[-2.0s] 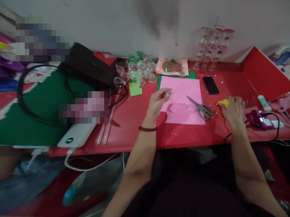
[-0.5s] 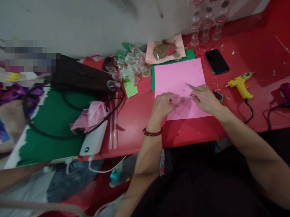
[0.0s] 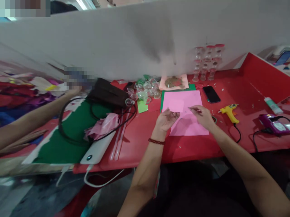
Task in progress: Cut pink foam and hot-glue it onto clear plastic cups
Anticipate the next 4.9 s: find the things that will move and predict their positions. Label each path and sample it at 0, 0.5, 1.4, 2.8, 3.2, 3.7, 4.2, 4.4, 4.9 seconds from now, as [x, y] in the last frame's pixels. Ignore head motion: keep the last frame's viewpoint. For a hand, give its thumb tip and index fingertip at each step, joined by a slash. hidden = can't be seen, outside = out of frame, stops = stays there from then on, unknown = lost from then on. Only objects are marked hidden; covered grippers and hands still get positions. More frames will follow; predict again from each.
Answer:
clear plastic cup: [174, 115] [182, 110] [186, 107] [181, 108] [180, 107] [183, 109] stops
left hand: [173, 109]/[171, 107] [178, 101]/[180, 102] [183, 112]/[181, 99] [183, 109]/[178, 106] [180, 107]/[177, 106] [184, 111]/[180, 105] [186, 112]/[183, 105] [186, 112]/[184, 104] [186, 113]/[185, 109]
right hand: [191, 109]/[190, 109] [187, 106]/[189, 105] [186, 107]/[188, 111] [189, 111]/[188, 111] [191, 108]/[190, 107] [188, 111]/[188, 111] [186, 113]/[188, 113] [186, 114]/[187, 115] [188, 112]/[188, 112]

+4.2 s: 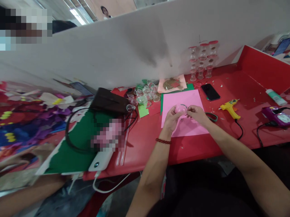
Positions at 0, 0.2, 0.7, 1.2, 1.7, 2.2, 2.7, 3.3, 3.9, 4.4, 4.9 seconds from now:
left hand: [185, 112]/[182, 105] [185, 112]/[183, 104] [186, 114]/[184, 109] [181, 110]/[179, 109] [181, 111]/[178, 104] [180, 111]/[177, 102] [183, 113]/[179, 102] [181, 111]/[177, 101] [181, 112]/[177, 101] stops
right hand: [186, 113]/[187, 113] [186, 115]/[187, 115] [187, 112]/[188, 112] [185, 109]/[189, 111] [188, 108]/[189, 111] [188, 111]/[191, 113] [188, 110]/[188, 112] [188, 112]/[187, 111] [189, 108]/[189, 109] [186, 108]/[188, 110] [185, 111]/[187, 111]

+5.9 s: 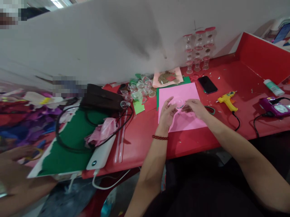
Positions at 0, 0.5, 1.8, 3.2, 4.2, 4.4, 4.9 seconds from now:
left hand: [177, 104]/[173, 97] [178, 106]/[173, 97] [172, 105]/[172, 97] [177, 105]/[175, 96] [180, 106]/[177, 101] [180, 106]/[177, 102] [178, 106]/[175, 102]

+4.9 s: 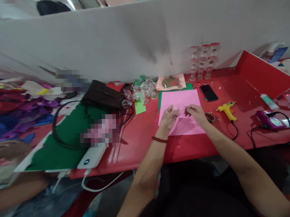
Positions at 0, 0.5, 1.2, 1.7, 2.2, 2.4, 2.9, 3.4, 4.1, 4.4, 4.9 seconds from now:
clear plastic cup: [179, 110] [179, 110] [181, 110] [182, 111] [181, 111] [181, 110] [181, 111] [177, 111] [165, 107] [166, 106] [170, 107]
grey-green handled scissors: [206, 116] [206, 116] [206, 116] [206, 116] [206, 116] [206, 116] [206, 116] [206, 116] [197, 115] [197, 114] [188, 103]
left hand: [181, 110]/[178, 106] [180, 110]/[178, 106] [182, 111]/[180, 107] [183, 111]/[181, 108] [183, 111]/[180, 108] [181, 110]/[180, 107] [181, 111]/[181, 107] [178, 108]/[176, 105] [165, 101]/[162, 102] [164, 101]/[161, 101] [168, 102]/[165, 102]
right hand: [186, 110]/[186, 112] [186, 108]/[186, 109] [186, 106]/[187, 109] [186, 105]/[188, 109] [185, 105]/[186, 110] [187, 103]/[187, 109] [186, 106]/[187, 109] [188, 104]/[189, 108] [203, 122]/[199, 115] [203, 119]/[201, 118] [185, 106]/[186, 100]

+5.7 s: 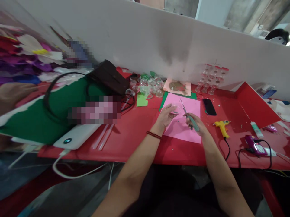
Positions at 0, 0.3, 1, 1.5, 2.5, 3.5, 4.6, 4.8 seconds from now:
left hand: [178, 107]/[176, 105] [177, 107]/[174, 105] [176, 106]/[173, 104] [175, 106]/[172, 103] [172, 105]/[172, 103] [178, 110]/[177, 106] [176, 108]/[176, 104] [176, 108]/[175, 105]

